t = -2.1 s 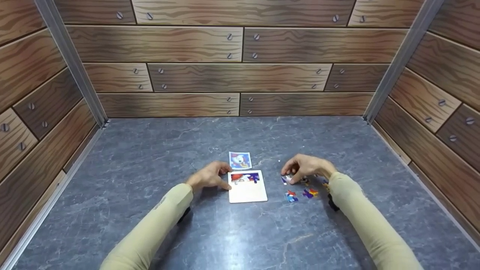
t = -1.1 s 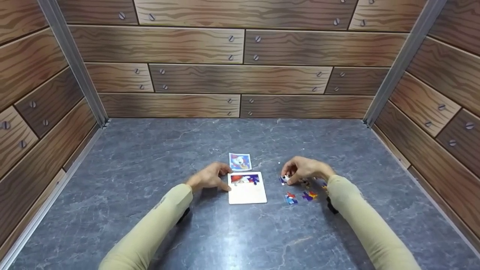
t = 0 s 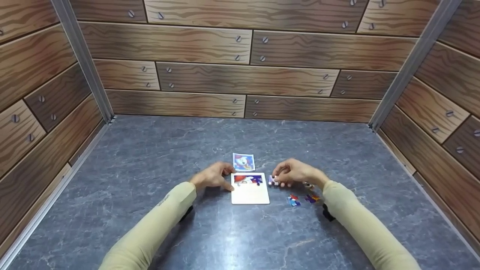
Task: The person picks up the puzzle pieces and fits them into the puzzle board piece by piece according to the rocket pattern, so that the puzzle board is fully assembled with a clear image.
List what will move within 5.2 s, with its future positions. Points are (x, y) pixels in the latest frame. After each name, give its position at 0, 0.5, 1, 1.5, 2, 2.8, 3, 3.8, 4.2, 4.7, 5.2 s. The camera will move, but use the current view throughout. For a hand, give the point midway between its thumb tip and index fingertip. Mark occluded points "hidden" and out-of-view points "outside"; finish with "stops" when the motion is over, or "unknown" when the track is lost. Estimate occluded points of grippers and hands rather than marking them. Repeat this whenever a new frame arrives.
white and purple puzzle piece: (274, 180) (266, 177) (255, 180) (246, 185) (240, 187) stops
right hand: (280, 181) (272, 179) (263, 182) (254, 186) (250, 188) stops

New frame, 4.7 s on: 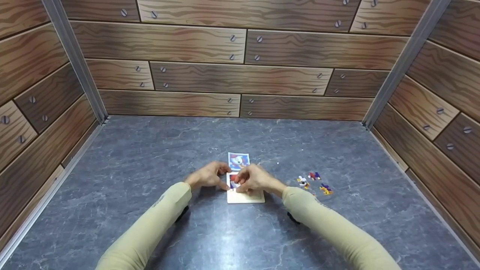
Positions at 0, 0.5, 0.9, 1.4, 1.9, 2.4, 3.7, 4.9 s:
right hand: (244, 190) (244, 190) (244, 189) (252, 185) (268, 179) (292, 179) (307, 182) (305, 178)

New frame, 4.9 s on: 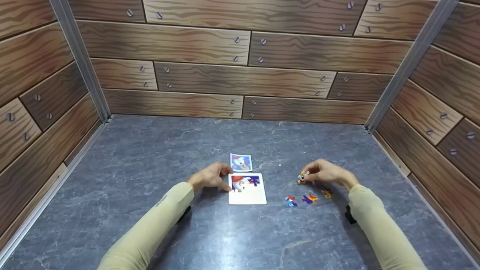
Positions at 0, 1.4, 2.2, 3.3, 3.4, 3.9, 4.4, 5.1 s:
white, yellow and black puzzle piece: (302, 178) (272, 171) (257, 181) (247, 187) stops
right hand: (307, 181) (279, 171) (264, 179) (254, 186) (254, 186) (254, 187) (253, 188) (258, 183)

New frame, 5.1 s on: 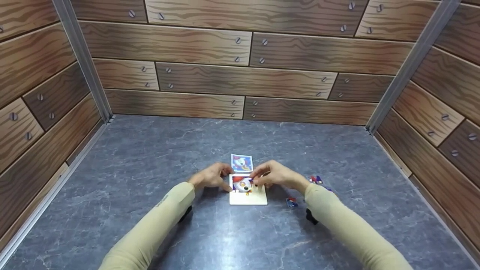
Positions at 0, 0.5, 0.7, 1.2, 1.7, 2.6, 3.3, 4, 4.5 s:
right hand: (259, 183) (270, 180) (276, 180) (293, 176) (307, 176) (322, 177) (322, 182) (323, 179) (315, 175)

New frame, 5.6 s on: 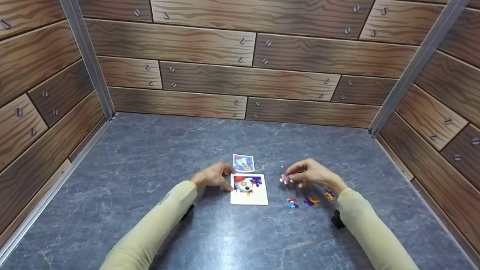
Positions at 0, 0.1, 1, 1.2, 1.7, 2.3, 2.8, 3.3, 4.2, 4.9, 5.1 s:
red and purple puzzle piece: (286, 178) (284, 178) (269, 181) (265, 182) (259, 187) stops
right hand: (293, 178) (291, 178) (279, 183) (275, 185) (267, 189) (265, 189) (264, 188) (264, 189) (261, 189) (266, 187) (269, 190)

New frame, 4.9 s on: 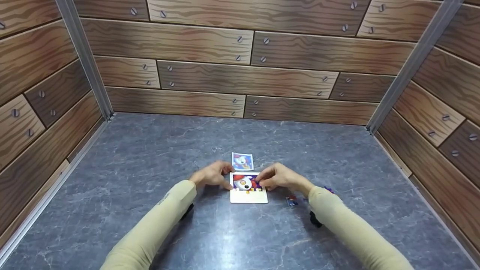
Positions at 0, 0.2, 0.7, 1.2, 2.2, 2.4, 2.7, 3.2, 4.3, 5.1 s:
light blue and red puzzle piece: (291, 201) (291, 201) (291, 201) (291, 200) (290, 199) (289, 197) (288, 196) (287, 194) (282, 186) (253, 184)
right hand: (265, 185) (268, 188) (281, 195) (294, 199) (294, 202) (293, 200) (294, 199) (292, 197) (285, 184) (258, 184)

